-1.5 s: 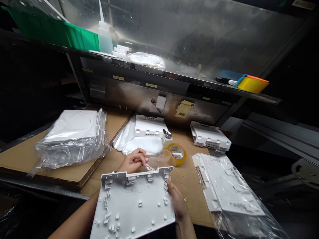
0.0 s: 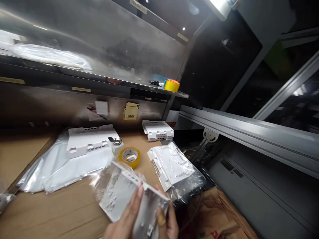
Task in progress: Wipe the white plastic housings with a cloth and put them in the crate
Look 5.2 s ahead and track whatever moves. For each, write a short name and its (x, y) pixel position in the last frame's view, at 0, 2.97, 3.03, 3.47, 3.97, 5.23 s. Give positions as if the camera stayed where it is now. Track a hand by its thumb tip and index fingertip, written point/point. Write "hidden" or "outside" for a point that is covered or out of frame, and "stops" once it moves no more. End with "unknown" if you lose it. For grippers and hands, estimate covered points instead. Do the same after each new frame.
white plastic housing: (134, 202) (177, 165) stops
white plastic housing: hidden (174, 182) (159, 197) outside (29, 236) (61, 215)
clear plastic bag: (114, 187) (185, 173) stops
right hand: (158, 204)/(157, 189) (186, 165)/(171, 159) (165, 188)/(152, 198) (95, 178)/(78, 176) (120, 193)/(113, 166) (130, 178)/(124, 167)

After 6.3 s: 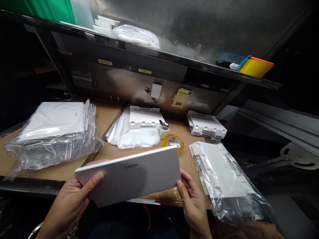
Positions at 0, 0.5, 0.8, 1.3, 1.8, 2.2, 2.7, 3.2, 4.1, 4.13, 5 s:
white plastic housing: (131, 176) (138, 180) (137, 181) (120, 164) (126, 162) (127, 167) (126, 172) (128, 172) (130, 163) stops
small white cloth: (173, 144) (173, 144) (173, 144) (173, 144) (140, 157) (140, 160) (165, 141) (173, 151) (164, 156) (164, 156) (155, 148)
left hand: (103, 176)/(104, 166) (118, 190)/(119, 185) (116, 190)/(116, 186) (115, 180)/(116, 168) (119, 181)/(122, 169) (120, 184)/(127, 174) (122, 188)/(127, 182) (125, 180)/(122, 174) (76, 160)/(89, 149) (84, 159)/(101, 151) (108, 176)/(129, 162)
right hand: (179, 182)/(177, 170) (182, 179)/(180, 174) (180, 177)/(178, 173) (170, 139)/(173, 140) (142, 163)/(138, 155) (142, 165)/(139, 160) (168, 142)/(166, 141) (173, 156)/(170, 151) (162, 162)/(163, 158) (162, 162)/(162, 159) (155, 153)/(155, 149)

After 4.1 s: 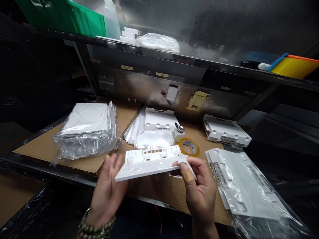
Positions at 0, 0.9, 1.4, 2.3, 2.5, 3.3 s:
white plastic housing: (151, 164) (151, 165) (144, 156) (129, 167) (130, 167) (152, 182)
small white cloth: (182, 160) (176, 151) (153, 190) (186, 167) (189, 169) (193, 149)
left hand: (110, 155)/(122, 149) (130, 173)/(146, 162) (140, 163)/(139, 145) (106, 161)/(121, 159) (106, 161)/(121, 161) (135, 190)/(141, 170)
right hand: (182, 166)/(182, 163) (177, 156)/(176, 153) (156, 194)/(153, 186) (194, 170)/(191, 165) (193, 171)/(189, 166) (199, 150)/(196, 147)

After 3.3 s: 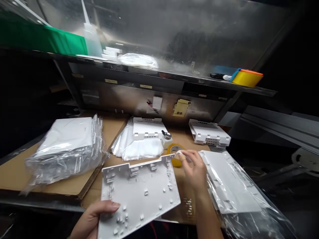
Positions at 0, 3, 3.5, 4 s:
white plastic housing: (140, 196) hidden hidden (137, 218)

